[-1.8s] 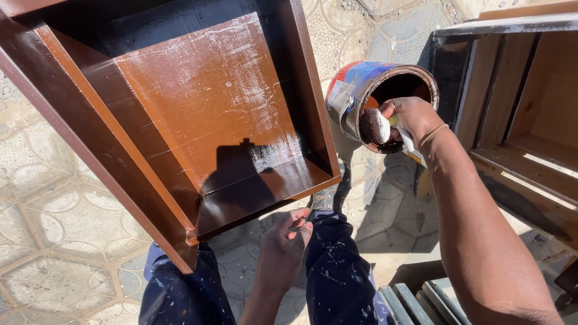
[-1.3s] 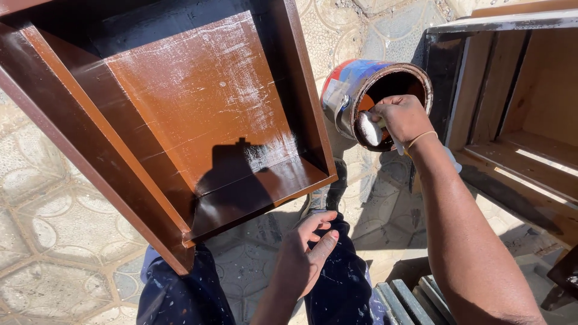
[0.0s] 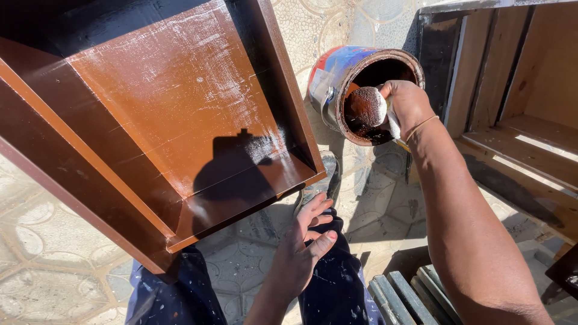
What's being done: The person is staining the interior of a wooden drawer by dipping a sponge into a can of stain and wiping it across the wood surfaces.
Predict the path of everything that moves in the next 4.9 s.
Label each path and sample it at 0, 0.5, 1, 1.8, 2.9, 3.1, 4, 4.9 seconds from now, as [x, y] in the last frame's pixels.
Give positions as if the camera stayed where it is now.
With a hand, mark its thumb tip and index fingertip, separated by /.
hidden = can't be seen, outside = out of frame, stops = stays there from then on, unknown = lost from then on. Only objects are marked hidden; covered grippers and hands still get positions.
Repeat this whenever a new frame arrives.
cloth-wrapped staining sponge: [369, 107] [370, 118] [372, 132] [156, 162] [126, 139] [37, 71] [17, 48] [95, 123]
left hand: [335, 235]/[325, 197] [323, 236]/[320, 198] [257, 214]/[267, 203] [110, 218]/[110, 208] [122, 224]/[131, 219] [124, 221]/[133, 216] [129, 216]/[127, 211] [127, 213]/[126, 209]
right hand: [386, 96]/[381, 95] [382, 103]/[373, 106] [376, 113]/[359, 116] [143, 156]/[157, 159] [146, 151]/[124, 137] [45, 63]/[19, 47] [27, 66]/[32, 68] [100, 127]/[102, 128]

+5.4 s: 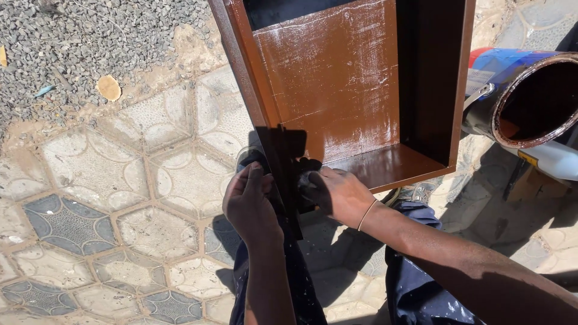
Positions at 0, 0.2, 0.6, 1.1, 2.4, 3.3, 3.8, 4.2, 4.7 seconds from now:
cloth-wrapped staining sponge: [307, 183] [302, 181] [297, 165] [310, 113] [282, 58] [407, 126] [520, 134] [524, 111] [317, 161]
left hand: [257, 164]/[259, 166] [271, 171]/[269, 179] [250, 180]/[262, 198] [261, 175]/[274, 203] [261, 148]/[277, 179] [317, 150]/[330, 182] [465, 218]/[454, 193] [448, 215]/[443, 238] [468, 235]/[442, 271]
right hand: [316, 192]/[316, 191] [312, 190]/[315, 189] [298, 175]/[297, 177] [321, 101]/[315, 105] [292, 49]/[286, 49] [411, 128]/[394, 130] [524, 140]/[534, 130] [536, 120]/[544, 104] [324, 159]/[320, 155]

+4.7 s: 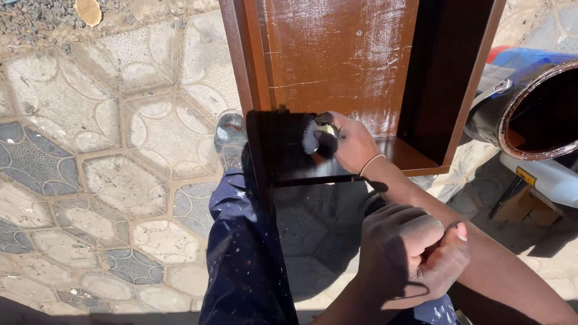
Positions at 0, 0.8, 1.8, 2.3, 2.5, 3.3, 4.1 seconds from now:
cloth-wrapped staining sponge: [312, 136] [295, 155] [327, 92] [420, 129] [476, 128] [510, 123] [480, 102]
left hand: [455, 229]/[417, 262] [420, 245]/[370, 286] [406, 235]/[366, 273] [434, 222]/[417, 234] [439, 225]/[441, 212] [485, 245]/[468, 188] [476, 237]/[458, 186]
right hand: [320, 135]/[317, 131] [313, 169]/[305, 166] [341, 86]/[330, 80] [442, 129]/[431, 124] [495, 140]/[491, 125] [512, 131]/[534, 119] [494, 108]/[500, 94]

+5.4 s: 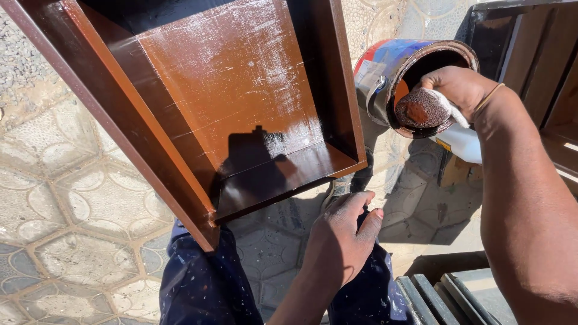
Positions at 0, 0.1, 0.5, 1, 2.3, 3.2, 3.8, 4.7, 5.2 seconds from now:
cloth-wrapped staining sponge: [424, 108] [432, 112] [327, 142] [271, 157] [243, 162] [248, 160] [241, 130] [253, 156] [308, 131]
left hand: [378, 216]/[371, 199] [374, 216]/[371, 201] [335, 226]/[342, 225] [319, 228]/[315, 217] [308, 251]/[296, 271] [320, 254]/[302, 284] [324, 252]/[301, 283] [320, 252]/[299, 282] [319, 247]/[295, 278]
right hand: [427, 94]/[426, 97] [438, 97]/[426, 101] [342, 127]/[321, 126] [281, 155]/[266, 146] [246, 174]/[250, 171] [261, 166]/[253, 166] [254, 136]/[248, 119] [260, 161]/[254, 157] [308, 132]/[317, 126]

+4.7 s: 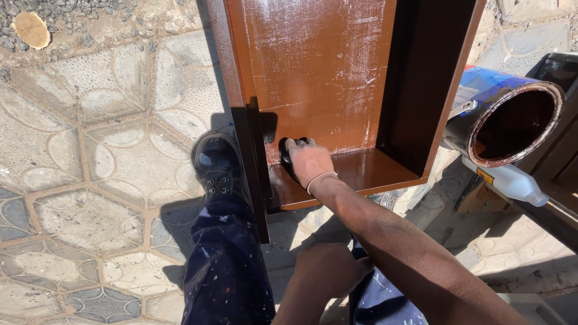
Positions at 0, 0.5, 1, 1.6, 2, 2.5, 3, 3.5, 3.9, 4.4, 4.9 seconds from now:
cloth-wrapped staining sponge: [293, 149] [352, 136] [401, 142] [457, 120] [459, 122] [460, 139] [469, 148] [471, 160] [475, 138] [464, 124] [459, 120]
left hand: [371, 263]/[343, 288] [376, 259]/[343, 285] [403, 237]/[383, 219] [436, 240]/[416, 212] [431, 237]/[410, 215] [426, 239]/[409, 218] [429, 240]/[413, 219] [430, 241]/[414, 222] [427, 241]/[413, 221] [426, 246]/[413, 226] [423, 244]/[409, 225]
right hand: [299, 155]/[294, 150] [353, 137]/[362, 134] [406, 153]/[417, 137] [466, 125]/[469, 114] [478, 114]/[469, 117] [481, 135]/[471, 127] [487, 139]/[481, 140] [480, 140]/[472, 150] [499, 142]/[487, 137] [468, 124]/[482, 119] [465, 123]/[471, 112]

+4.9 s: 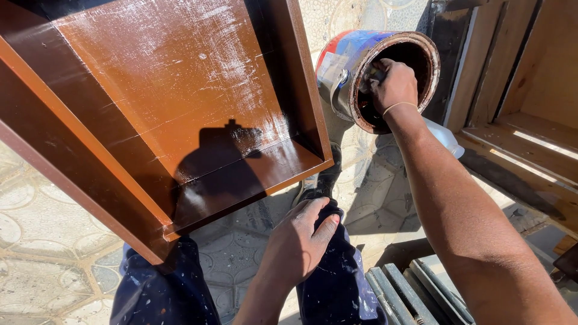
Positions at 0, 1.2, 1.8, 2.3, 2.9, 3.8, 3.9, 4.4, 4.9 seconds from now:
cloth-wrapped staining sponge: [370, 78] [382, 106] [385, 127] [286, 136] [238, 156] [208, 182] [207, 175] [205, 166] [213, 188]
left hand: [334, 219]/[326, 202] [321, 213]/[318, 199] [317, 214]/[310, 199] [305, 218]/[300, 221] [248, 231]/[246, 240] [148, 192]/[157, 227] [148, 190]/[157, 226] [142, 190]/[156, 228] [151, 189]/[166, 223]
right hand: [376, 79]/[379, 66] [386, 84]/[380, 97] [385, 109]/[372, 109] [298, 120]/[282, 122] [244, 150]/[232, 146] [209, 181]/[196, 194] [217, 173]/[202, 185] [218, 168]/[203, 163] [218, 186]/[211, 200]

